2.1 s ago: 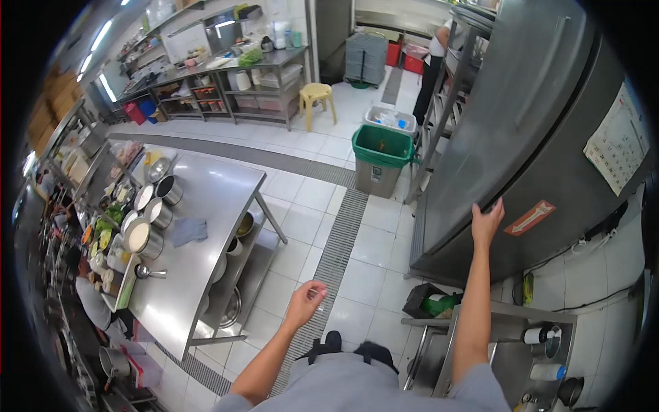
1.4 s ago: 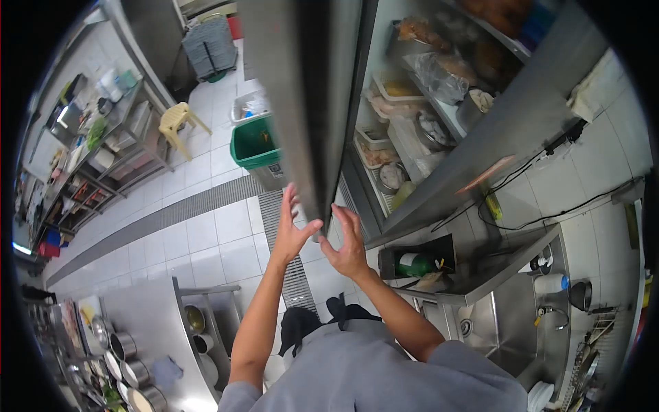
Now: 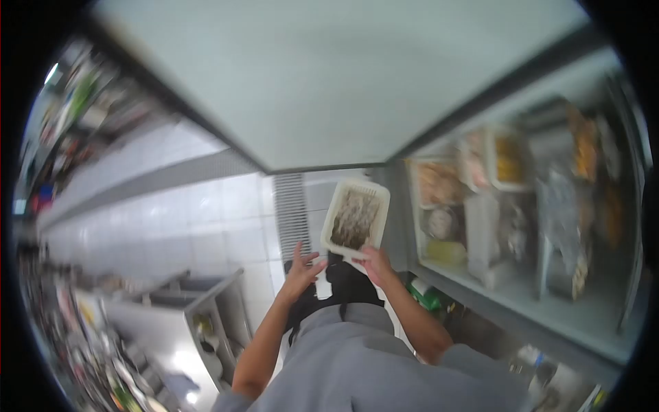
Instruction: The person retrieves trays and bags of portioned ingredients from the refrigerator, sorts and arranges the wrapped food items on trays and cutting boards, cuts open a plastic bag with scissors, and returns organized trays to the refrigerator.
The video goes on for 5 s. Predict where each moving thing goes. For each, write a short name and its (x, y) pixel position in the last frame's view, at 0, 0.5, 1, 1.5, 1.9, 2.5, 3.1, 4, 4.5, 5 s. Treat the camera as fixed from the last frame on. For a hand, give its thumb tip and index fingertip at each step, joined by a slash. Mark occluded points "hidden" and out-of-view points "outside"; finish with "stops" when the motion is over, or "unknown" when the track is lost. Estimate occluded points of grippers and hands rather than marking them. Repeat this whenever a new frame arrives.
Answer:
white basket of shrimp: (355, 217) (157, 346) (254, 304) stops
white perforated basket of bagged chicken: (437, 183) (437, 183) (437, 183) (437, 183) (433, 178) (410, 181) (328, 237) (331, 242) (331, 237) (330, 243)
translucent white plastic tub: hidden hidden (438, 181) (438, 181) (434, 178) (412, 181) (330, 237) (340, 244) (340, 235) (338, 242)
round bag of chicken: hidden hidden (447, 183) (447, 183) (447, 183) (418, 185) (341, 237) (349, 233) (347, 224) (346, 232)
pinkish bag of chicken: hidden hidden hidden hidden (426, 173) (390, 179) (313, 267) (327, 263) (331, 267) (329, 271)
left hand: (319, 263)/(303, 246) (201, 365)/(194, 358) (190, 380)/(194, 385) (346, 225)/(344, 220) (420, 187)/(412, 186) (383, 192)/(382, 196) (330, 283)/(325, 274) (353, 261)/(343, 260) (349, 266)/(349, 284) (349, 270)/(349, 287)
right hand: (363, 247)/(360, 244) (198, 325)/(187, 300) (328, 250)/(337, 239) (392, 244)/(391, 244) (436, 228)/(429, 228) (440, 231)/(432, 226) (415, 189)/(413, 193) (294, 175)/(282, 175) (290, 193)/(278, 179) (289, 193)/(273, 180)

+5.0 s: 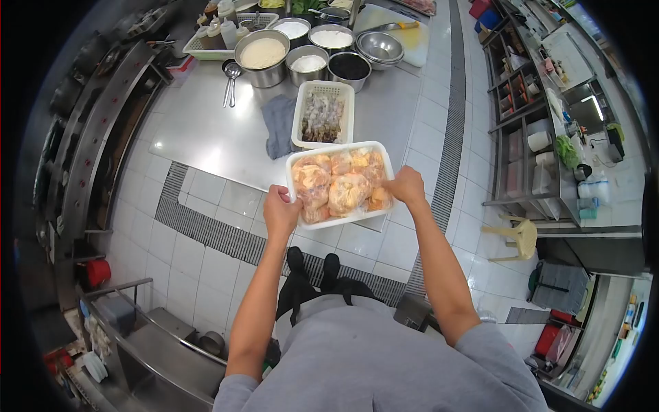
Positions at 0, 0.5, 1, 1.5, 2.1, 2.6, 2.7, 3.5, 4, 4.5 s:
white perforated basket of bagged chicken: (341, 184) (334, 184) (330, 182) (333, 185) (334, 184) (334, 189) (332, 191) (160, 286) (120, 389) (129, 396)
translucent white plastic tub: (341, 186) (334, 187) (330, 184) (333, 187) (335, 186) (334, 191) (333, 194) (162, 286) (121, 389) (130, 396)
round bag of chicken: (349, 193) (342, 191) (333, 190) (336, 195) (337, 195) (334, 200) (330, 203) (167, 303) (126, 395) (130, 397)
pinkish bag of chicken: (311, 182) (316, 182) (311, 181) (315, 181) (316, 179) (315, 179) (315, 179) (166, 276) (126, 386) (144, 400)
left hand: (300, 201)/(285, 194) (304, 201)/(286, 189) (302, 200)/(284, 178) (298, 194)/(285, 169) (298, 190)/(287, 176) (298, 187)/(282, 178) (296, 185)/(283, 176) (155, 297)/(146, 292) (126, 396)/(122, 397) (145, 411)/outside
right hand: (386, 185)/(400, 180) (387, 179)/(399, 170) (387, 178)/(401, 173) (387, 196)/(399, 190) (388, 183)/(400, 177) (381, 200)/(391, 192) (377, 207)/(382, 200) (236, 268)/(230, 255) (145, 366)/(143, 361) (140, 368)/(139, 368)

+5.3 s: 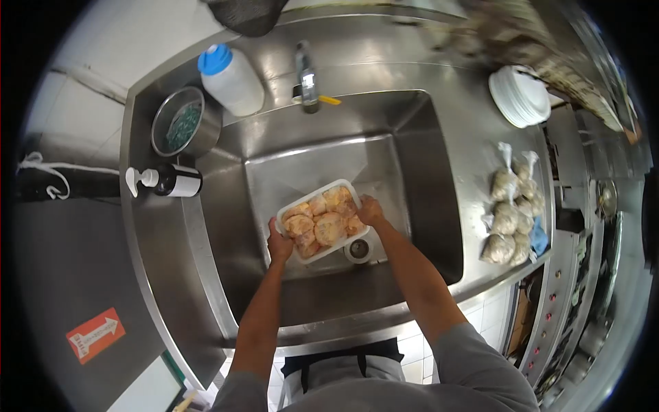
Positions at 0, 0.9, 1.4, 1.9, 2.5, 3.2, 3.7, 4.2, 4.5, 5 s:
white perforated basket of bagged chicken: (323, 220) (306, 221) (307, 222) (312, 220) (311, 221) (299, 233) (293, 239) (293, 239) (297, 245) (380, 235)
translucent white plastic tub: (323, 222) (312, 224) (314, 225) (320, 223) (319, 225) (308, 232) stops
round bag of chicken: (329, 228) (314, 225) (314, 224) (319, 220) (315, 223) (305, 237) (302, 241) (302, 248) (308, 252) (397, 244)
pinkish bag of chicken: (300, 227) (289, 238) (292, 241) (302, 241) (295, 241) (289, 254) (288, 259) (286, 263) (280, 275) (349, 249)
left hand: (293, 236)/(274, 217) (271, 233)/(266, 231) (273, 239)/(271, 236) (285, 217)/(280, 210) (297, 186)/(292, 181) (277, 210)/(268, 211) (265, 223)/(260, 223) (265, 212)/(265, 204) (280, 202)/(281, 192) (327, 285)/(317, 253)
right hand: (348, 205)/(357, 199) (341, 209)/(348, 209) (337, 203)/(342, 203) (339, 218)/(347, 215) (328, 218)/(341, 221) (323, 227)/(333, 232) (318, 229)/(326, 231) (319, 221)/(327, 215) (331, 241)/(326, 235) (424, 251)/(408, 234)

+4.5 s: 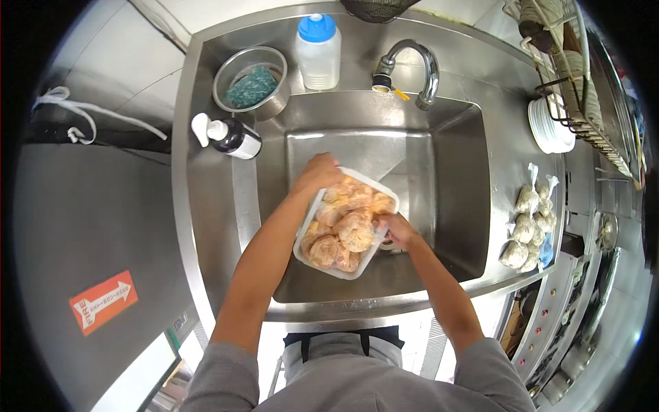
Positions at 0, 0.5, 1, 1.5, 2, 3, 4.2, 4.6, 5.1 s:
white perforated basket of bagged chicken: (346, 222) (433, 223) (351, 257) (302, 320) (322, 299) (405, 206) (400, 246) (347, 293) (331, 295)
translucent white plastic tub: (336, 213) (336, 213) (336, 213) (336, 213) (360, 180) stops
round bag of chicken: (355, 231) (447, 233) (366, 263) (311, 335) (330, 311) (422, 220) (429, 241) (370, 284) (348, 281)
pinkish bag of chicken: (324, 250) (405, 232) (318, 303) (291, 375) (307, 352) (388, 207) (370, 263) (316, 326) (305, 331)
left hand: (339, 179)/(338, 170) (388, 262)/(375, 231) (344, 329)/(339, 303) (321, 389)/(301, 363) (331, 369)/(316, 342) (386, 243)/(363, 200) (367, 296)/(354, 265) (340, 355)/(316, 327) (328, 357)/(306, 330)
right hand: (378, 223)/(371, 217) (465, 243)/(451, 227) (435, 231)/(412, 216) (365, 183)/(372, 176) (383, 172)/(391, 173) (434, 200)/(425, 184) (448, 184)/(434, 193) (356, 135)/(353, 133) (422, 109)/(418, 94)

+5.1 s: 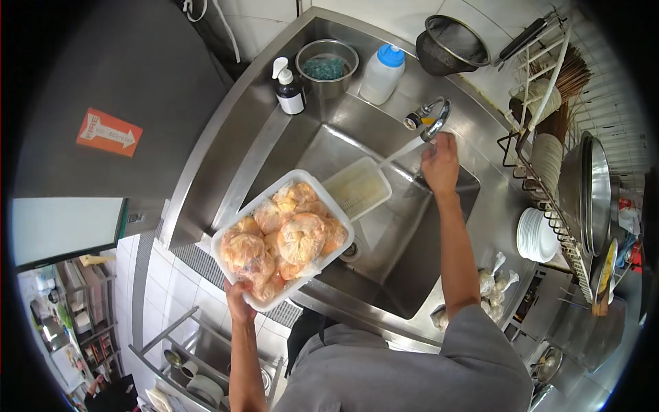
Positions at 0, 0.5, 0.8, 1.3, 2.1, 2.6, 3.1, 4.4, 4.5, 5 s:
white perforated basket of bagged chicken: (282, 240) (279, 241) (270, 246) (265, 249) (264, 263) (261, 257) (279, 244) (153, 334) (143, 333) (123, 339)
round bag of chicken: (302, 238) (300, 237) (291, 240) (283, 243) (277, 263) (275, 254) (302, 241) (151, 320) (140, 320) (119, 327)
pinkish bag of chicken: (244, 254) (244, 255) (237, 260) (232, 265) (231, 284) (229, 276) (246, 259) (156, 349) (148, 349) (128, 357)
left hand: (248, 286)/(245, 258) (247, 287)/(242, 259) (241, 291)/(235, 264) (237, 297)/(230, 272) (236, 310)/(232, 288) (236, 300)/(232, 280) (245, 288)/(238, 262) (164, 367)/(159, 355) (156, 365)/(153, 354) (130, 364)/(132, 361)
right hand: (430, 149)/(432, 137) (406, 198)/(407, 187) (391, 216)/(393, 206) (368, 225)/(369, 218) (343, 207)/(345, 207) (357, 217)/(363, 214) (357, 214)/(358, 209) (181, 280)/(175, 266) (173, 278)/(167, 267) (132, 256)/(130, 252)

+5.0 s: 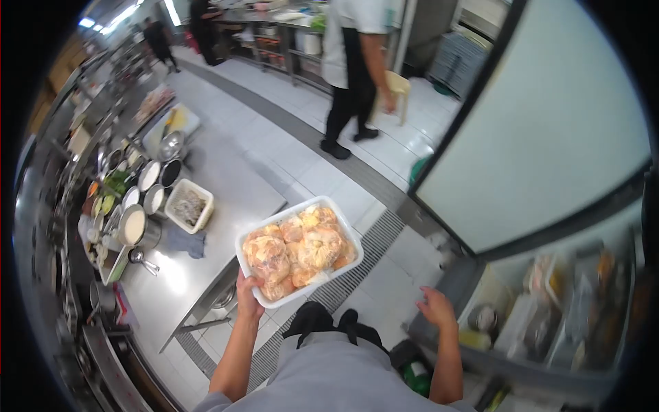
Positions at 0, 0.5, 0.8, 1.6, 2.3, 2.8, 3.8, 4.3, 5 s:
white perforated basket of bagged chicken: (299, 250) (282, 154) (268, 120) (203, 92) (161, 108) (153, 121) (148, 118) stops
round bag of chicken: (320, 248) (298, 144) (281, 110) (209, 85) (162, 105) (156, 118) (148, 113) (137, 135) (137, 131)
pinkish bag of chicken: (267, 256) (257, 166) (247, 135) (192, 104) (156, 117) (150, 129) (147, 124) (130, 127) (138, 128)
left hand: (260, 283)/(258, 254) (255, 187)/(246, 178) (250, 145)/(241, 142) (197, 104)/(193, 111) (162, 114)/(161, 119) (154, 124)/(149, 135) (153, 120)/(144, 125) (133, 124)/(129, 130) (141, 124)/(135, 132)
right hand: (420, 301)/(424, 288) (406, 203)/(407, 191) (397, 154)/(397, 146) (309, 81)/(308, 79) (237, 69)/(236, 69) (164, 92)/(160, 94) (152, 108)/(147, 115) (135, 135)/(136, 135) (138, 129)/(134, 133)

